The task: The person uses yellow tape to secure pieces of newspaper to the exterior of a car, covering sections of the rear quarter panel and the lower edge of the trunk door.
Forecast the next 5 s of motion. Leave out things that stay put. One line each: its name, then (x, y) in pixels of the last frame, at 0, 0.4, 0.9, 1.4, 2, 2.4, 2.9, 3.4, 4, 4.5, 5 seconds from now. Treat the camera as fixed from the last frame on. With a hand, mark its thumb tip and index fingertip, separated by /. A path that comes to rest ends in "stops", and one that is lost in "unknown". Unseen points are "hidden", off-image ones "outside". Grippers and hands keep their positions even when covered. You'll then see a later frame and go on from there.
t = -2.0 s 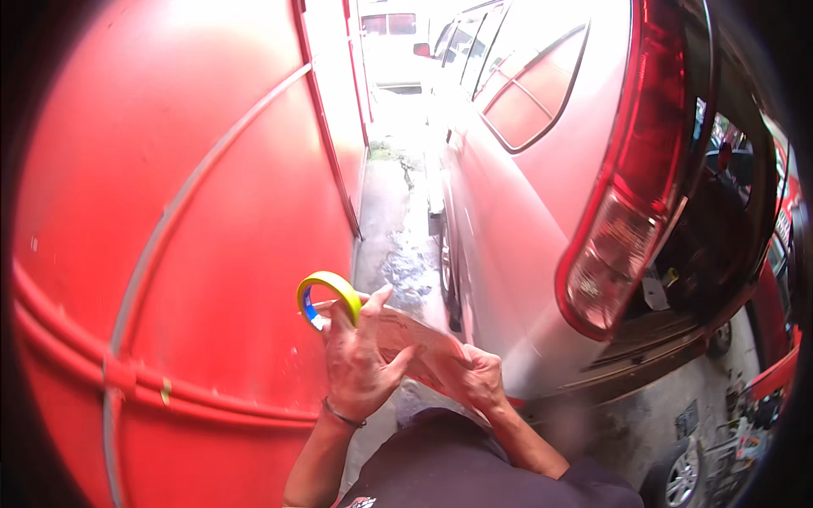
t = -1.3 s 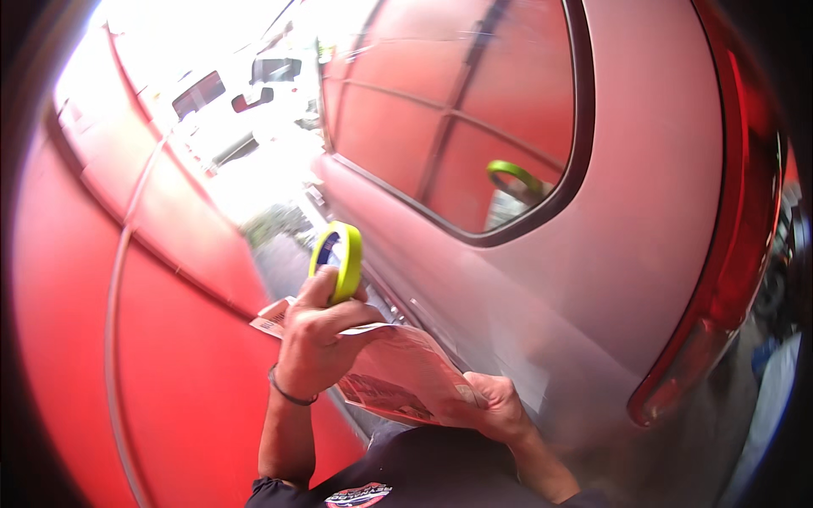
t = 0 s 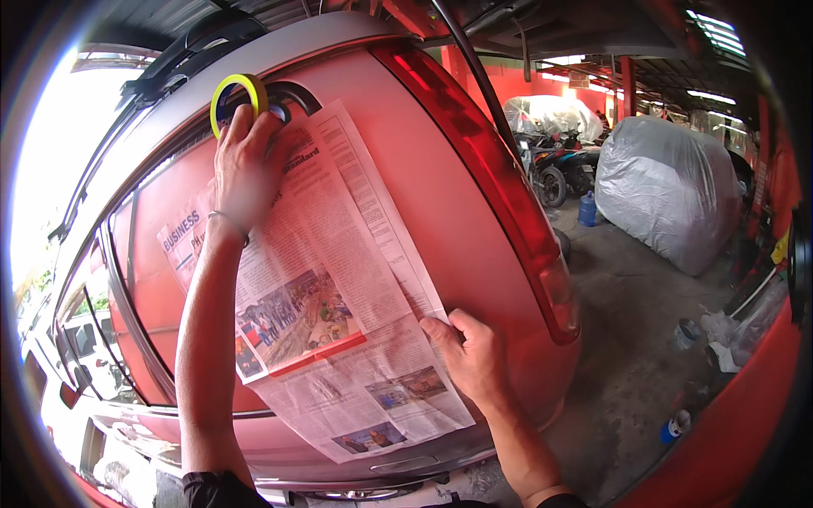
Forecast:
yellow masking tape roll: (239, 107) (236, 105) (219, 99) (319, 270) (334, 275) (336, 277) (328, 277) (338, 299) (326, 324) (319, 275) (317, 270)
newspaper sheet with Business headline and photos: (318, 292) (321, 293) (297, 295) (263, 307) (280, 302) (279, 299) (271, 299) stops
newspaper sheet with dense text: (387, 222) (382, 212) (373, 212) (368, 238) (385, 229) (383, 230) (375, 228) (380, 225) (380, 225) (375, 231) (375, 225)
left hand: (291, 137)/(282, 122) (292, 127)/(279, 122) (284, 121)/(276, 100) (302, 308)/(246, 240) (306, 260)/(309, 229) (306, 266)/(317, 245) (317, 272)/(290, 234) (316, 313)/(307, 278) (317, 345)/(302, 331) (338, 327)/(297, 289) (333, 322)/(296, 300)
right hand: (423, 324)/(444, 338) (425, 312)/(444, 291) (318, 308)/(323, 273) (339, 315)/(338, 271) (345, 320)/(339, 304) (351, 326)/(342, 302) (352, 318)/(338, 278) (375, 304)/(354, 273) (359, 303)/(344, 282) (326, 325)/(333, 298) (323, 316)/(325, 299)

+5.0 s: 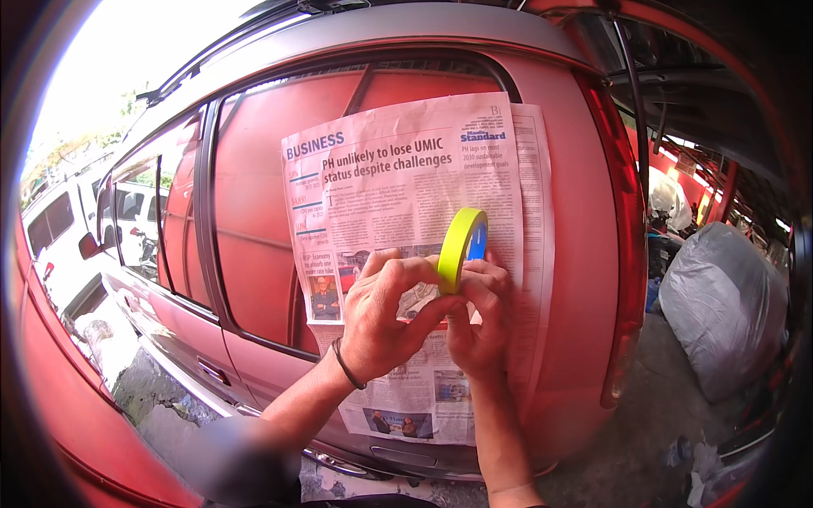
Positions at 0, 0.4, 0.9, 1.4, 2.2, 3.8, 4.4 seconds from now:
yellow masking tape roll: (462, 250) (452, 252) (469, 286) (450, 290) (437, 303) (447, 312) (457, 275)
left hand: (454, 304)/(437, 269) (438, 302)/(433, 265) (431, 281)/(455, 251) (420, 281)/(442, 257) (412, 310)/(391, 275) (438, 331)/(421, 306) (409, 284)/(421, 265)
right hand: (444, 294)/(456, 280) (443, 302)/(460, 279) (484, 302)/(474, 281) (481, 303)/(470, 276) (457, 299)/(459, 277) (463, 303)/(469, 263) (417, 320)/(445, 269)

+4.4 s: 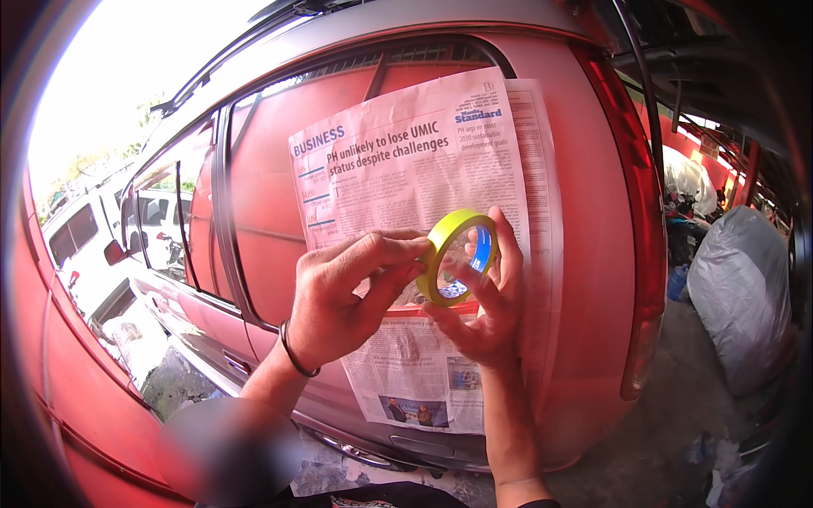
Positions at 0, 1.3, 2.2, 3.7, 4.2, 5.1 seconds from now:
yellow masking tape roll: (457, 258) (526, 268) (548, 226) (544, 409) (538, 404) (538, 474)
newspaper sheet with Business headline and photos: (413, 241) (431, 241) (422, 245) (440, 277) (422, 290) (439, 359)
newspaper sheet with dense text: (544, 216) (545, 222) (522, 170) (540, 284) (522, 324) (449, 249)
left hand: (408, 268)/(418, 247) (540, 146)/(532, 131) (504, 57)/(504, 38) (520, 131)/(550, 96) (543, 227)/(576, 200) (511, 392)/(556, 376)
right hand: (421, 304)/(445, 252) (481, 327)/(496, 288) (543, 274)/(551, 244) (538, 419)/(553, 384) (536, 414)/(550, 385) (535, 480)/(555, 450)

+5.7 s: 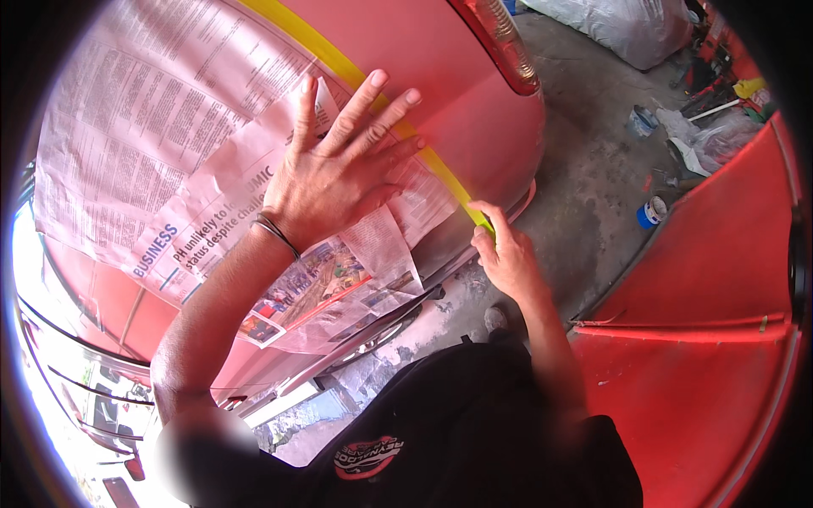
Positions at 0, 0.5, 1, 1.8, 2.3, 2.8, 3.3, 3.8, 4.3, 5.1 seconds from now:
yellow masking tape roll: (485, 229) (484, 241) (525, 306) (436, 264) (484, 318) (608, 352) (577, 100) (488, 8) outside outside
newspaper sheet with Business headline and photos: (299, 235) (292, 238) (292, 244) (287, 257) (337, 308) (492, 376) (339, 138) (219, 125) (191, 132) (145, 110)
left hand: (395, 194)/(424, 140) (401, 193)/(423, 141) (400, 188)/(425, 138) (330, 142)/(368, 108) (382, 264)/(340, 180) (432, 264)/(450, 234) outside unknown
right hand: (479, 233)/(474, 204) (484, 215)/(481, 220) (540, 285)/(538, 285) (394, 286)/(410, 272) (463, 371)/(465, 361) (593, 416)/(585, 399) (534, 160)/(560, 156) (470, 46)/outside (186, 13)/outside (172, 59)/(172, 2)

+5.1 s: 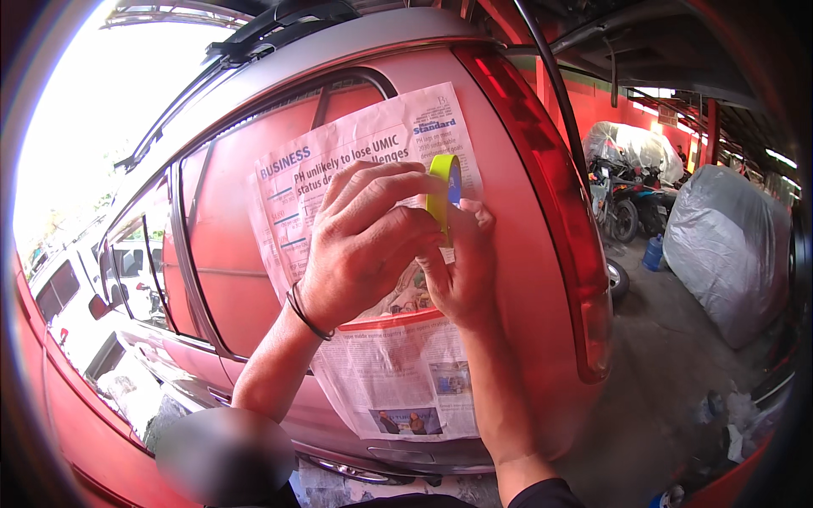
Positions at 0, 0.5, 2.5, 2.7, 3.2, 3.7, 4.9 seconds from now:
yellow masking tape roll: (445, 197) (467, 212) (519, 438) (523, 417) (521, 422) (512, 464) (553, 493)
newspaper sheet with Business headline and photos: (381, 267) (392, 266) (419, 298) (414, 299) (400, 303) (398, 356) (417, 368)
left hand: (430, 236)/(426, 223) (451, 123)/(447, 116) (447, 117)/(462, 80) unknown
right hand: (408, 244)/(427, 201) (438, 248)/(448, 239) (519, 452)/(528, 426) (524, 433)/(532, 404) (520, 431)/(526, 400) (520, 475)/(525, 449) (550, 488)/(574, 477)

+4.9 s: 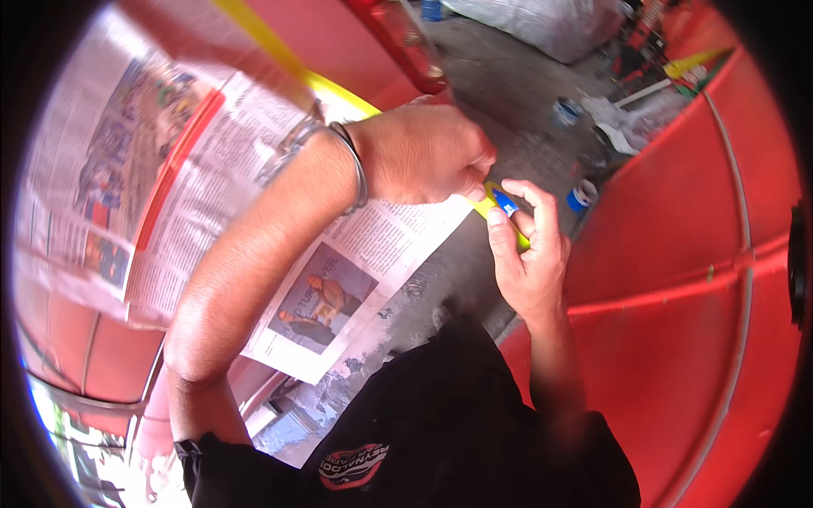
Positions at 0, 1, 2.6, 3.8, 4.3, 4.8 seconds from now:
yellow masking tape roll: (504, 216) hidden outside outside (339, 30) (338, 14)
newspaper sheet with Business headline and photos: (241, 203) (459, 174) (405, 61) (335, 25) (306, 7) (300, 5)
left hand: (470, 192)/(464, 182) (620, 160)/(618, 160) (349, 15)/(342, 20) (317, 16)/(309, 19) (305, 3)/(291, 2) (302, 2)/(287, 6)
right hand: (495, 212)/(511, 185) (629, 164)/(624, 175) outside/(521, 6) outside (343, 29)/(340, 34) (323, 16)/(326, 24)

